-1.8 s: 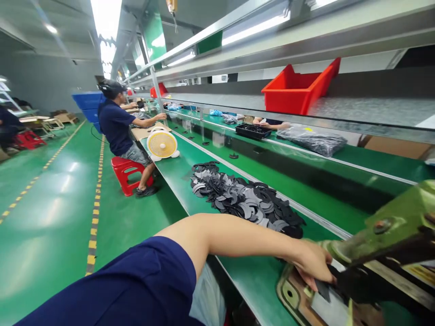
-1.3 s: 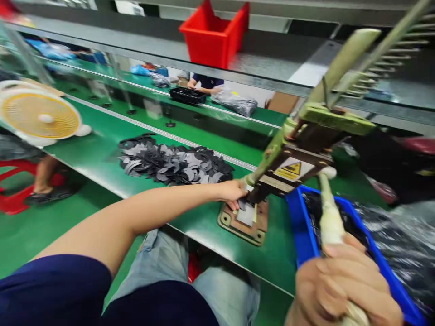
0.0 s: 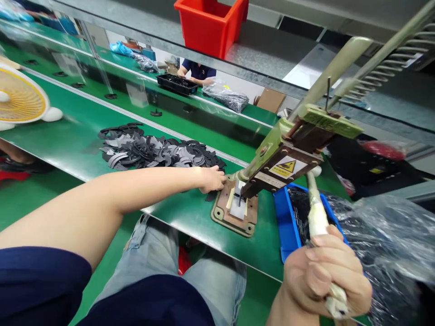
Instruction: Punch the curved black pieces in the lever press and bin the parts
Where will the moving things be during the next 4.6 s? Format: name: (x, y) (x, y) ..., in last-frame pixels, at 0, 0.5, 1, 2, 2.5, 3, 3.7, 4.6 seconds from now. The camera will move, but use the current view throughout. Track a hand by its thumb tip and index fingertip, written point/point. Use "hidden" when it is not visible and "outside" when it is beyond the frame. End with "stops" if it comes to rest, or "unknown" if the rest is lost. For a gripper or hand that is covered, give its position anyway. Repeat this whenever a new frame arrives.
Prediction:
tape-wrapped press lever: (318, 222) (316, 219) (316, 223) (315, 220) (315, 220) outside outside outside
black plastic clip strip: (240, 198) (240, 198) (240, 198) (240, 198) (240, 198) (239, 198) (232, 227) (235, 236)
curved dark gray piece: hidden hidden hidden hidden (233, 197) (233, 193) (226, 212) (229, 223)
curved dark gray piece: (212, 194) (211, 197) (209, 201) (229, 194) (229, 199) (230, 199) (219, 229) (224, 242)
left hand: (207, 189)/(215, 191) (206, 193)/(213, 193) (204, 203)/(209, 197) (235, 190)/(227, 190) (236, 193)/(229, 189) (236, 194)/(233, 194) (232, 223)/(220, 217) (236, 229)/(216, 228)
right hand: (320, 265)/(316, 274) (314, 264)/(323, 276) (319, 262)/(320, 273) (314, 263)/(322, 274) (321, 264)/(320, 270) outside (227, 224)/(229, 223) (233, 240)/(230, 233)

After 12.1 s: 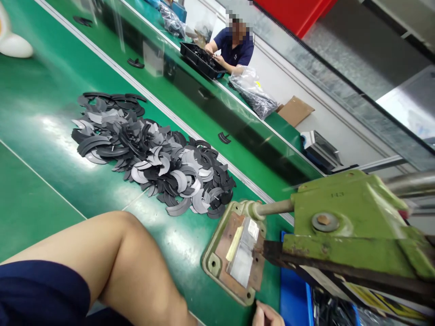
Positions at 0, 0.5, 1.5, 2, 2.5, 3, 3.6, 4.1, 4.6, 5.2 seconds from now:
black plastic clip strip: hidden hidden outside outside (192, 291) (191, 294) (233, 257) (247, 249) stops

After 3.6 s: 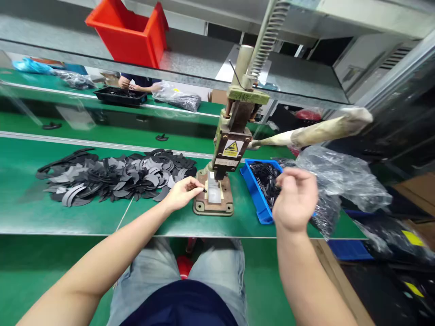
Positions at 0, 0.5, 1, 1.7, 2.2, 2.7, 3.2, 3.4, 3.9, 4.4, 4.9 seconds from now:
tape-wrapped press lever: (313, 134) (275, 165) (264, 181) (261, 183) (262, 184) (261, 184) (263, 181) stops
black plastic clip strip: (205, 190) (215, 185) stops
curved dark gray piece: hidden hidden hidden (184, 172) (204, 178) (210, 182) stops
left hand: (203, 190)/(200, 189) (212, 186)/(212, 187) (184, 173)/(184, 171) (187, 172)/(184, 172) (207, 182)/(201, 178) (215, 184)/(208, 184) (211, 184)/(211, 182) (191, 164)/(193, 164) (188, 175)/(195, 174) (186, 178)/(194, 177) (195, 167)/(193, 174)
right hand: (286, 176)/(286, 171) (294, 174)/(294, 186) (266, 208)/(265, 216) (266, 211)/(265, 216) (266, 210)/(265, 217) (267, 212)/(267, 218) (266, 211)/(266, 217) stops

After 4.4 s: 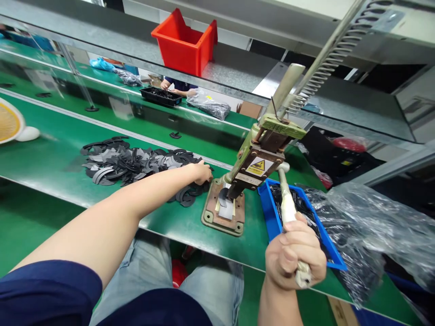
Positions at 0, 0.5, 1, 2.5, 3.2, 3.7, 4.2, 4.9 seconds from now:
tape-wrapped press lever: (288, 210) (288, 210) (288, 210) (287, 210) (294, 208) (295, 168) stops
black plastic clip strip: (227, 199) (227, 199) (227, 199) (227, 199) (227, 199) (220, 202) (219, 234) (224, 248)
curved dark gray piece: (224, 195) (224, 195) (224, 195) (221, 196) (222, 194) (213, 196) (208, 222) (214, 229)
curved dark gray piece: (208, 173) (209, 175) (222, 190) (218, 200) (219, 200) (208, 208) (202, 241) (208, 252)
left hand: (201, 184)/(208, 185) (212, 176)/(209, 182) (222, 187)/(220, 192) (224, 195)/(216, 194) (224, 197)/(220, 197) (216, 199)/(206, 201) (212, 228)/(204, 229) (220, 240)/(208, 237)
right hand: (289, 246)/(287, 254) (289, 246)/(287, 255) (288, 247)/(287, 254) (288, 247)/(288, 255) (296, 248)/(301, 252) unknown

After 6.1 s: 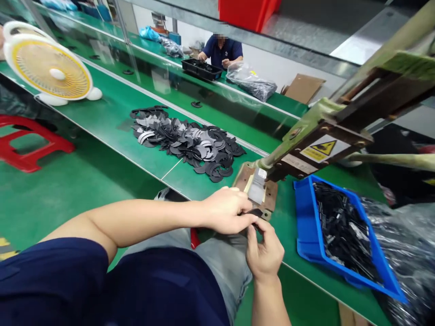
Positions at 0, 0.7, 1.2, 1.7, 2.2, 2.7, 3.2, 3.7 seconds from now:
black plastic clip strip: (254, 215) (251, 225) (240, 190) (246, 136) (238, 129) stops
curved dark gray piece: (252, 214) (250, 216) (238, 188) (245, 136) (238, 129) stops
curved dark gray piece: (245, 230) (243, 230) (234, 201) (244, 137) (238, 130) stops
left hand: (257, 220)/(240, 220) (255, 221)/(243, 211) (249, 191)/(240, 196) (244, 137)/(241, 137) (249, 180)/(243, 181) (230, 203)/(217, 204) stops
right hand: (250, 228)/(251, 219) (249, 232)/(251, 225) (278, 234)/(280, 228) (278, 232)/(278, 228) stops

